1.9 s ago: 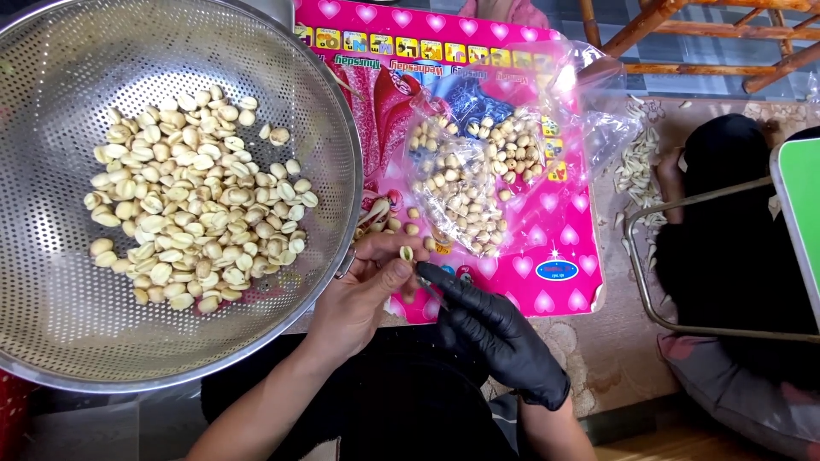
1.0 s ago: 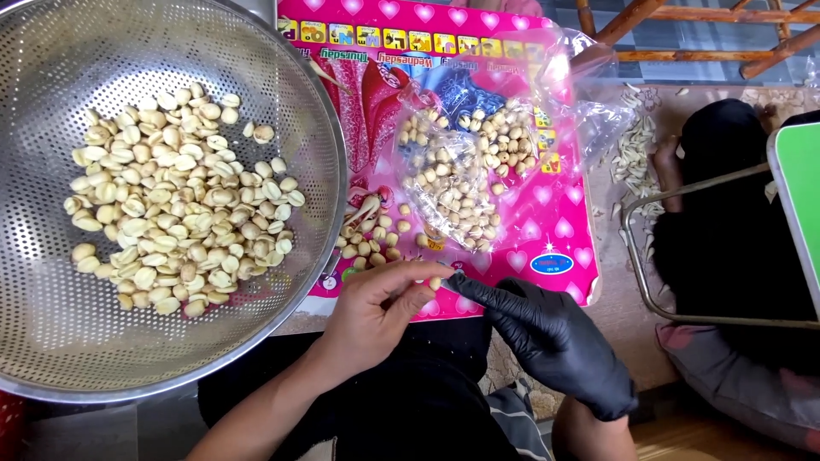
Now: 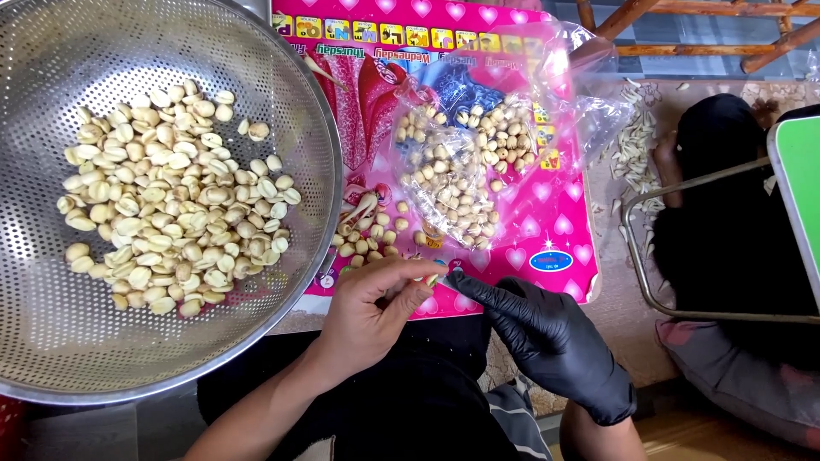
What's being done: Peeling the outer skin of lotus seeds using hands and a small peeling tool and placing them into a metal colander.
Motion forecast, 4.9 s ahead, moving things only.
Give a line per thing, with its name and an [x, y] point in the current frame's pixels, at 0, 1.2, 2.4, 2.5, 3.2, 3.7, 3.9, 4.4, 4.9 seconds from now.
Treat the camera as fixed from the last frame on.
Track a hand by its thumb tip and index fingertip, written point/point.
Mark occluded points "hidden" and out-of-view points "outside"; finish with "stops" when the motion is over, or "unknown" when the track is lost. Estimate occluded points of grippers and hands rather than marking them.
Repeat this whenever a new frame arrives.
small knife with orange handle: hidden [464, 290] [512, 272] [513, 268] [480, 272] [447, 294] [448, 293] [443, 293] [461, 286]
split lotus seed with green germ: [430, 279] [410, 265] hidden hidden hidden hidden hidden hidden hidden
pale lotus seed: hidden hidden [466, 268] [467, 274] [437, 265] [433, 269] [434, 272] [426, 269] [422, 264]
left hand: [433, 290]/[443, 270] [406, 276]/[421, 266] [444, 296]/[443, 265] [449, 294]/[452, 258] [436, 279]/[441, 254] [435, 285]/[431, 269] [432, 293]/[431, 274] [423, 288]/[427, 270] [417, 278]/[434, 255]
right hand: [496, 330]/[463, 281] [472, 305]/[460, 255] [474, 273]/[467, 265] [475, 278]/[471, 271] [477, 294]/[461, 234] [460, 323]/[446, 262] [462, 323]/[449, 268] [457, 316]/[438, 270] [467, 306]/[445, 255]

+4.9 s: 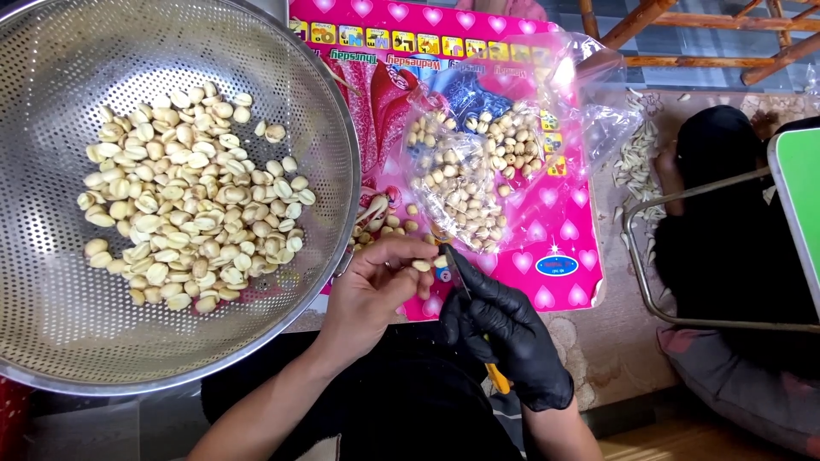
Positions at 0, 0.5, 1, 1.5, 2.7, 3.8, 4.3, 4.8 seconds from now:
small knife with orange handle: [461, 287] [475, 272] [389, 248] hidden [450, 303] [487, 296] [505, 317] [482, 289]
pale lotus seed: hidden hidden hidden [450, 280] [433, 279] [461, 268] [478, 293] hidden
left hand: [418, 279]/[435, 257] [387, 333]/[407, 342] [274, 294]/[224, 246] [440, 298]/[434, 277] [433, 293]/[428, 271] [429, 279]/[440, 265] [395, 314]/[411, 299] [482, 430]/[506, 379]
right hand: [468, 307]/[446, 256] [470, 295]/[450, 248] [389, 274]/[402, 241] [457, 297]/[457, 274] [465, 330]/[445, 274] [492, 313]/[468, 262] [520, 332]/[481, 289] [510, 245]/[504, 199]

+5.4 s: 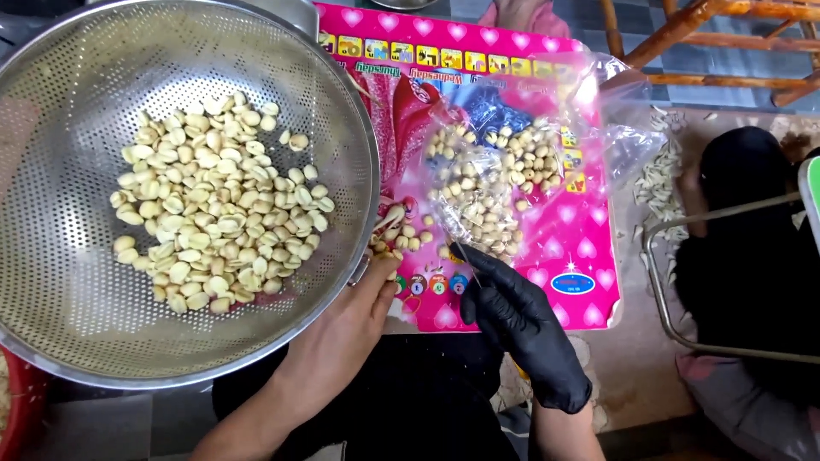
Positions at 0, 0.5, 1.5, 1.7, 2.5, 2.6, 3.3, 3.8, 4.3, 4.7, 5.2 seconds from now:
small knife with orange handle: [471, 271] [462, 305] [458, 303] [475, 298] [481, 293] [480, 292] [477, 303] [464, 301] stops
pale lotus seed: hidden hidden hidden hidden hidden hidden [411, 275] [399, 276] [399, 273] [401, 279] [403, 289]
left hand: [388, 286]/[390, 260] [433, 293]/[431, 271] [435, 302]/[441, 279] [440, 294]/[446, 271] [408, 277]/[398, 263] [403, 272]/[382, 248] [437, 287]/[433, 270] [430, 282]/[440, 267] [432, 286]/[432, 269] [437, 291]/[445, 266] [437, 302]/[434, 287]
right hand: [480, 290]/[458, 252] [481, 326]/[453, 276] [473, 320]/[449, 286] [486, 309]/[463, 271] [489, 306]/[461, 265] [488, 308]/[460, 266] [486, 316]/[461, 270] [474, 319]/[450, 273] [478, 319]/[450, 284] stops

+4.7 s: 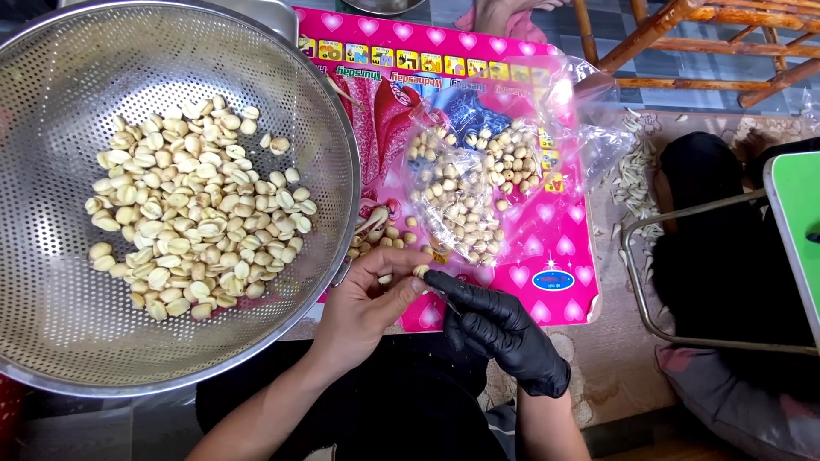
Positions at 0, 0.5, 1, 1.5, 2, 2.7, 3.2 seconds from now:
small knife with orange handle: [447, 302] [446, 300] [444, 304] [439, 304] [435, 302] [446, 298] [462, 282]
pale lotus seed: [422, 270] [420, 280] [421, 281] [420, 281] [417, 282] [407, 280] [416, 278]
left hand: [420, 289]/[427, 264] [420, 300]/[417, 284] [427, 301]/[417, 281] [425, 300]/[416, 283] [414, 303]/[413, 282] [404, 302]/[406, 283] [418, 296]/[418, 275]
right hand: [459, 315]/[433, 279] [460, 316]/[435, 279] [462, 324]/[434, 275] [457, 324]/[434, 280] [456, 318]/[432, 280] [456, 313]/[431, 273] [473, 289]/[454, 246]

